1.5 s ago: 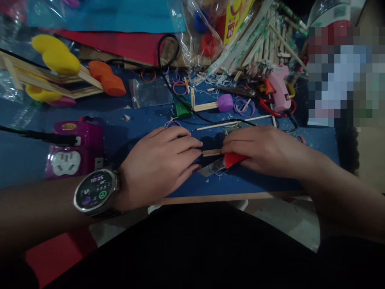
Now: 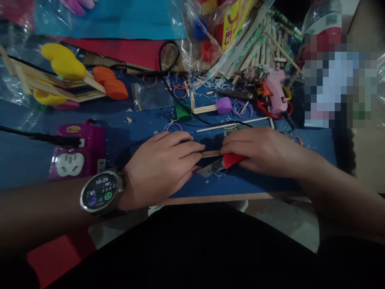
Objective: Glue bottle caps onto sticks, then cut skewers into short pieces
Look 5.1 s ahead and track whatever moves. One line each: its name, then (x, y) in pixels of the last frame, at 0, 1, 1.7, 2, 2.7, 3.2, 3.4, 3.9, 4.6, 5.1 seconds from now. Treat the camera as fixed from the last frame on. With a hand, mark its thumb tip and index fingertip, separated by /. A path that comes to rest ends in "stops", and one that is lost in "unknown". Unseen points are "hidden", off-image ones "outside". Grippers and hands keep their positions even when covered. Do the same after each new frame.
red and black utility knife: (231, 161) (231, 160) (231, 160) (231, 160) (232, 161) (237, 159) (262, 140) (271, 169) (259, 204) (255, 203)
left hand: (197, 164)/(202, 159) (195, 164)/(203, 160) (197, 164)/(205, 164) (196, 165)/(206, 163) (196, 165)/(208, 162) (199, 165)/(208, 160) (201, 165)/(211, 160) (204, 170)/(214, 158) (199, 163)/(212, 158) (203, 160)/(210, 159)
right hand: (236, 155)/(223, 158) (236, 155)/(224, 159) (234, 154)/(224, 160) (236, 154)/(224, 160) (237, 153)/(223, 158) (239, 152)/(225, 157) (252, 142)/(239, 139) (277, 166)/(258, 156) (237, 181)/(235, 181) (234, 179)/(232, 182)

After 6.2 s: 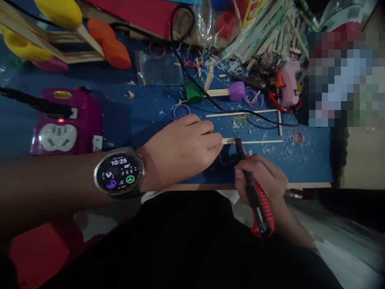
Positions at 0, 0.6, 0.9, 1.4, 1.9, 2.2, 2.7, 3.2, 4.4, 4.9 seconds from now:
red and black utility knife: (256, 193) (259, 192) (260, 192) (254, 192) (249, 191) (249, 191) (255, 190) (251, 190) (244, 192) (245, 189)

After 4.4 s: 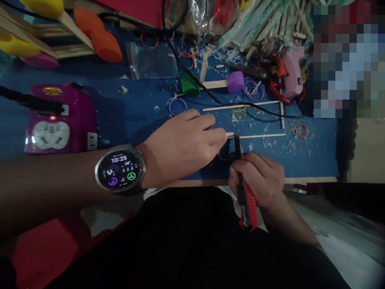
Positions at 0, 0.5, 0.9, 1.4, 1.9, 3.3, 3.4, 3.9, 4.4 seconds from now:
red and black utility knife: (244, 188) (245, 184) (250, 190) (249, 188) (250, 190) (262, 171) (262, 171) (256, 171) (250, 169)
left hand: (215, 140)/(217, 142) (215, 142)/(218, 143) (216, 142)/(218, 144) (215, 144)/(221, 144) (216, 148)/(224, 142) (214, 144)/(222, 145) (214, 144)/(220, 144) (214, 147)/(224, 143) (206, 134)/(224, 124)
right hand: (232, 166)/(232, 172) (234, 165)/(233, 171) (235, 166)/(234, 172) (235, 166)/(234, 171) (235, 167)/(234, 173) (240, 155)/(243, 152) (240, 155)/(242, 152) (236, 158)/(239, 156) (231, 158)/(232, 156)

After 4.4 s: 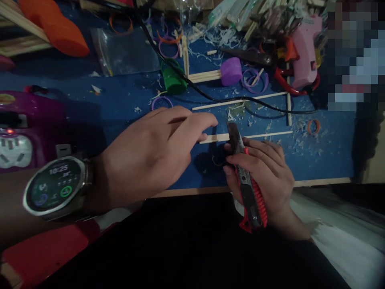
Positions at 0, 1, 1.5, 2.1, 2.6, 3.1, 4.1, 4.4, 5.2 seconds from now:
red and black utility knife: (247, 178) (245, 177) (246, 177) (252, 181) (263, 196) (264, 197) (247, 201) (246, 197) (251, 197)
left hand: (195, 140)/(216, 126) (189, 140)/(220, 124) (199, 149)/(221, 137) (200, 151)/(219, 145) (201, 149)/(222, 143) (209, 148)/(216, 144) stops
right hand: (227, 163)/(227, 163) (228, 161)/(224, 160) (229, 161)/(225, 157) (233, 165)/(233, 163) (236, 168)/(236, 173) (237, 167)/(236, 173) (228, 175)/(230, 181) (228, 172)/(228, 178) (230, 169)/(229, 173)

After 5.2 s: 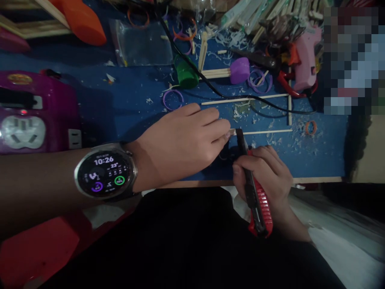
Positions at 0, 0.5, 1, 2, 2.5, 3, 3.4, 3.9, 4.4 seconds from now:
red and black utility knife: (254, 189) (255, 187) (250, 187) (248, 185) (250, 187) (248, 186) stops
left hand: (217, 141)/(220, 141) (217, 141)/(220, 141) (217, 141)/(217, 142) (220, 143)/(216, 144) (220, 141)/(217, 143) (220, 141)/(217, 141) (217, 141)/(220, 141) (218, 137)/(220, 137) (213, 134)/(215, 132)

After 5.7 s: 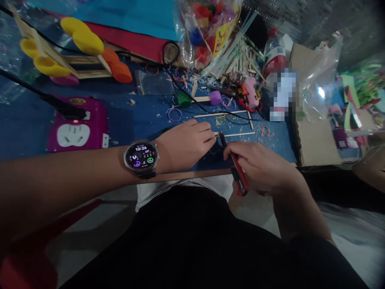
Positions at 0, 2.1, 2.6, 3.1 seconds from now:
red and black utility knife: (236, 167) hidden hidden (250, 121)

